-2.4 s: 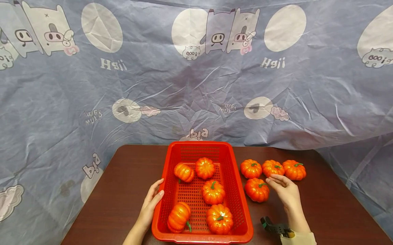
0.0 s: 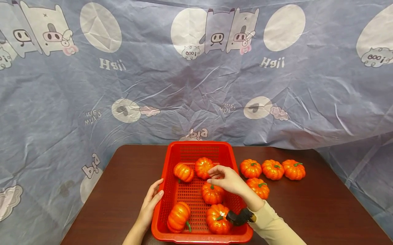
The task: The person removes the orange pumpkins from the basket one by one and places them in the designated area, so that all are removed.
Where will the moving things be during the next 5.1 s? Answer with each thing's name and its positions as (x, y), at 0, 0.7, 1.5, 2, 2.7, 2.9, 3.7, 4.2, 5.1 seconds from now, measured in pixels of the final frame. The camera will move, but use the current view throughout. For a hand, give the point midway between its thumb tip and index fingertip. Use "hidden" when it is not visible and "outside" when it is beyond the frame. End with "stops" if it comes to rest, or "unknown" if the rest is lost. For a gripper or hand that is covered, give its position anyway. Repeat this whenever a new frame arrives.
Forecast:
orange toy pumpkin: (212, 193) (212, 193) (214, 192) (215, 187) (234, 177) (241, 176) (274, 181) (283, 184) (281, 189)
right hand: (212, 178) (218, 184) (218, 183) (219, 174) (243, 164) (252, 163) (289, 169) (299, 174) (294, 179)

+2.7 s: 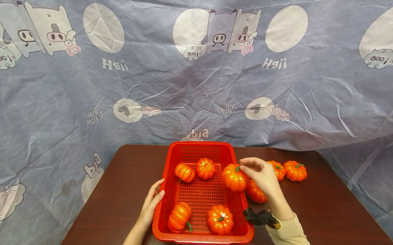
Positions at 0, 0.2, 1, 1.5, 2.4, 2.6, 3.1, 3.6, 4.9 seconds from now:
orange toy pumpkin: (235, 178) (242, 176) (275, 182) (284, 185) (282, 190) stops
right hand: (245, 164) (253, 164) (290, 170) (301, 175) (295, 181) (294, 181) (295, 180) (299, 175) (245, 153)

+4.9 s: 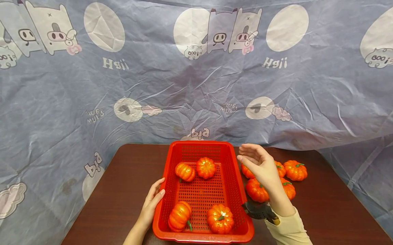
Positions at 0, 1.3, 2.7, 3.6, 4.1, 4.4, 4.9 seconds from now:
orange toy pumpkin: (180, 216) (180, 216) (181, 216) (184, 206) (190, 184) (205, 170) (242, 164)
right hand: (245, 153) (188, 187) (189, 209) (191, 199) (199, 177) (216, 164) (256, 160)

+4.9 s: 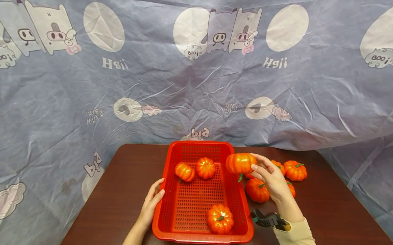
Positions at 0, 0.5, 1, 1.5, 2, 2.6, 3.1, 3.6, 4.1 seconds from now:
orange toy pumpkin: (241, 164) (274, 166) (297, 172) (312, 182) (314, 191) (311, 196) (309, 194) stops
right hand: (256, 160) (291, 167) (315, 173) (329, 180) (329, 184) (324, 189) (322, 188) (321, 188) (325, 191)

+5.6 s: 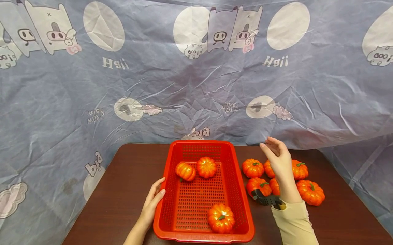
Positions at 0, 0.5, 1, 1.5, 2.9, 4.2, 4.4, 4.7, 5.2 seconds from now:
orange toy pumpkin: (185, 171) (185, 171) (185, 171) (185, 171) (185, 171) (185, 161) (186, 157) (189, 153) (198, 153)
right hand: (269, 141) (234, 134) (203, 141) (192, 152) (189, 172) (192, 158) (194, 153) (200, 150) (210, 148)

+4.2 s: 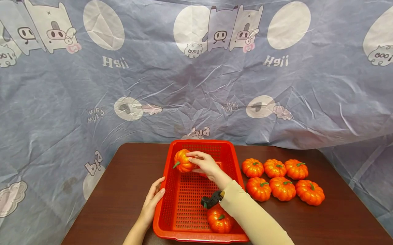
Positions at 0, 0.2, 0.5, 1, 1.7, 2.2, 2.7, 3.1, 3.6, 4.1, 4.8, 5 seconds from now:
orange toy pumpkin: (185, 161) (186, 156) (189, 153) (198, 152) (220, 155) (245, 165) (260, 183) (266, 197) (267, 210) (266, 214) stops
right hand: (191, 158) (194, 153) (200, 149) (210, 148) (234, 148) (262, 159) (279, 176) (283, 191) (284, 205) (281, 207) (283, 210) (284, 211)

